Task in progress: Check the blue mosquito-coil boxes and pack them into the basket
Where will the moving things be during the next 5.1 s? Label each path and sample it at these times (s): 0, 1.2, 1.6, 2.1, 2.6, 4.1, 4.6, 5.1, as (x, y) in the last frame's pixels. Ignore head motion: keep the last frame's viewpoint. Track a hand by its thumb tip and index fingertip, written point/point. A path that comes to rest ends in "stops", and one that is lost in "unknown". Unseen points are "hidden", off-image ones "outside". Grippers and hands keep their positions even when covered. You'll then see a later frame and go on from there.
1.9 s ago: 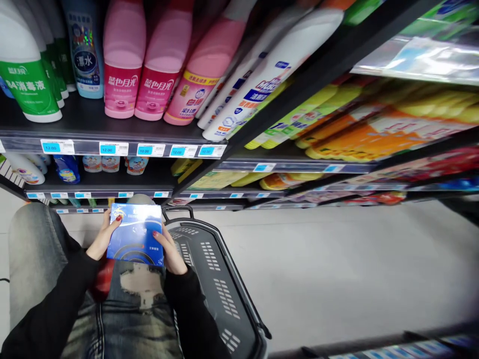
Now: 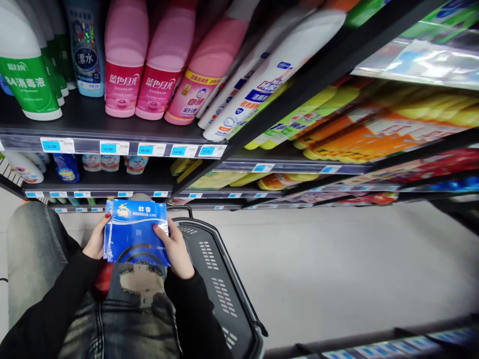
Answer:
blue mosquito-coil box: hidden hidden (115, 227) (126, 229) (132, 232) (133, 234) (154, 244) (152, 238)
blue mosquito-coil box: hidden hidden hidden hidden hidden hidden (139, 245) (139, 235)
blue mosquito-coil box: (138, 232) (134, 237) (160, 229) (171, 236) hidden hidden (123, 246) (121, 237)
left hand: (112, 213)/(125, 215) (113, 213)/(121, 217) (111, 209)/(112, 209) (108, 210)/(119, 211) (116, 212)/(124, 212) (113, 211)/(116, 211) (124, 225)/(125, 208) (119, 218)/(118, 209)
right hand: (154, 223)/(153, 217) (153, 226)/(152, 212) (180, 224)/(178, 218) (173, 223)/(171, 217) unknown

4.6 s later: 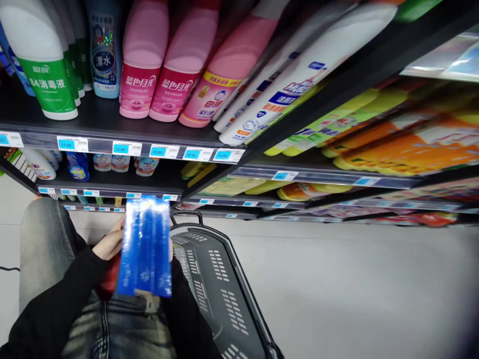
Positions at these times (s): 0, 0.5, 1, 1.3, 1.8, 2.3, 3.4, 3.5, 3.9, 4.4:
blue mosquito-coil box: (162, 247) (161, 241) hidden hidden hidden hidden hidden hidden hidden (133, 231)
blue mosquito-coil box: (147, 246) (147, 236) (146, 235) (145, 233) (143, 232) (139, 231) (138, 232) (138, 232) (143, 234) (180, 235)
blue mosquito-coil box: (130, 246) (129, 237) (151, 235) (155, 235) (196, 219) (188, 229) hidden hidden hidden hidden
left hand: (133, 226)/(134, 208) (128, 218)/(127, 209) (132, 220)/(130, 207) (136, 225)/(134, 216) (132, 220)/(134, 217) (131, 221)/(134, 217) (126, 218)/(126, 212) (127, 218)/(128, 214) (126, 217)/(128, 209) (124, 212)/(127, 209)

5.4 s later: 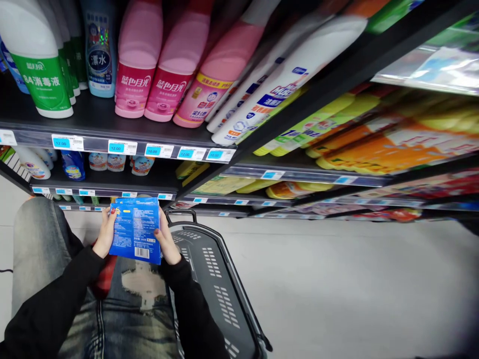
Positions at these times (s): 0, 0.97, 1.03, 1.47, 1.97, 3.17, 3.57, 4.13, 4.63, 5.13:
blue mosquito-coil box: (135, 230) (210, 222) (219, 223) (175, 219) hidden hidden hidden (158, 230) (174, 232) (181, 259)
blue mosquito-coil box: hidden hidden hidden hidden hidden (131, 229) (133, 229) (158, 243) (173, 243) (174, 261)
blue mosquito-coil box: hidden (138, 231) (139, 231) (145, 239) (133, 229) (184, 230) (160, 231) (158, 217) (175, 222) (189, 258)
left hand: (115, 209)/(115, 209) (121, 213)/(123, 211) (121, 214)/(123, 210) (121, 221)/(123, 213) (118, 209)/(123, 210) (113, 206)/(127, 211) (113, 207)/(125, 209) (136, 255)/(122, 221) (164, 253)/(174, 218) (110, 223)/(108, 212)

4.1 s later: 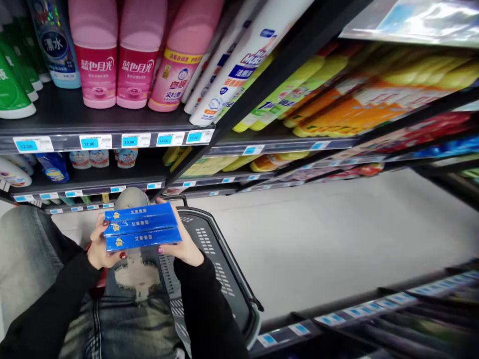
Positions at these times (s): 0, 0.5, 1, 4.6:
blue mosquito-coil box: (141, 225) (158, 225) (176, 246) hidden
blue mosquito-coil box: (143, 239) (158, 236) (170, 249) hidden
blue mosquito-coil box: (140, 212) (158, 214) (183, 244) hidden
left hand: (122, 254)/(104, 222) (151, 248)/(154, 211) (98, 224)/(95, 213) (106, 222)/(113, 208)
right hand: (159, 249)/(159, 200) (167, 246)/(160, 213) (179, 255)/(186, 249) unknown

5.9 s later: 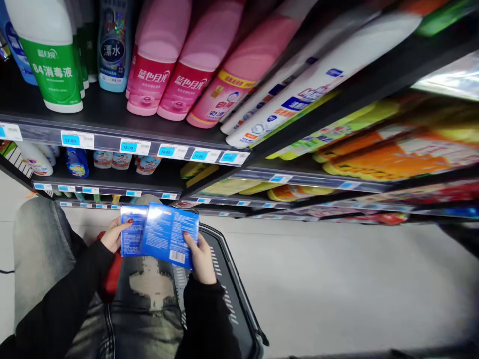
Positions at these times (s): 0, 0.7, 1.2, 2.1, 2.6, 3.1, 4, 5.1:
blue mosquito-coil box: (169, 234) (171, 228) hidden hidden hidden hidden (188, 232) (141, 229)
blue mosquito-coil box with red badge: (133, 230) (135, 233) (135, 232) (140, 231) (139, 231) (140, 231) (136, 232) (137, 253)
left hand: (134, 221)/(134, 219) (122, 215)/(122, 209) (124, 214)/(119, 206) (126, 217)/(123, 201) (125, 215)/(122, 204) (127, 217)/(123, 204) (118, 207)/(124, 210) (127, 215)/(128, 213)
right hand: (184, 231)/(182, 231) (165, 225)/(164, 221) (149, 228)/(150, 217) (159, 225)/(154, 217) (163, 221)/(152, 218) (164, 225)/(155, 217) (203, 227)/(198, 223) (158, 213)/(152, 216)

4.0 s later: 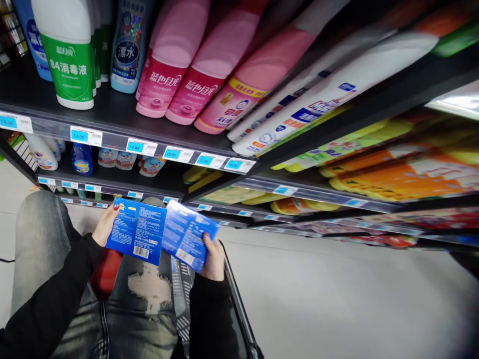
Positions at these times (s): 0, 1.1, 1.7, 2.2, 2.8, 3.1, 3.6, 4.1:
blue mosquito-coil box: (189, 235) (141, 229) (146, 235) (133, 212) (114, 233) (119, 234) (135, 237) (140, 240)
blue mosquito-coil box with red badge: (137, 230) (136, 252) (139, 231) (143, 211) (149, 233) (153, 238) (197, 236) hidden
left hand: (121, 205)/(126, 208) (129, 213)/(130, 211) (134, 227)/(134, 209) unknown
right hand: (204, 231)/(199, 227) (160, 214)/(153, 216) (164, 227)/(160, 219) (130, 229)/(152, 214) (152, 228)/(172, 206) (167, 231)/(166, 222) (207, 232)/(206, 231) (163, 225)/(156, 215)

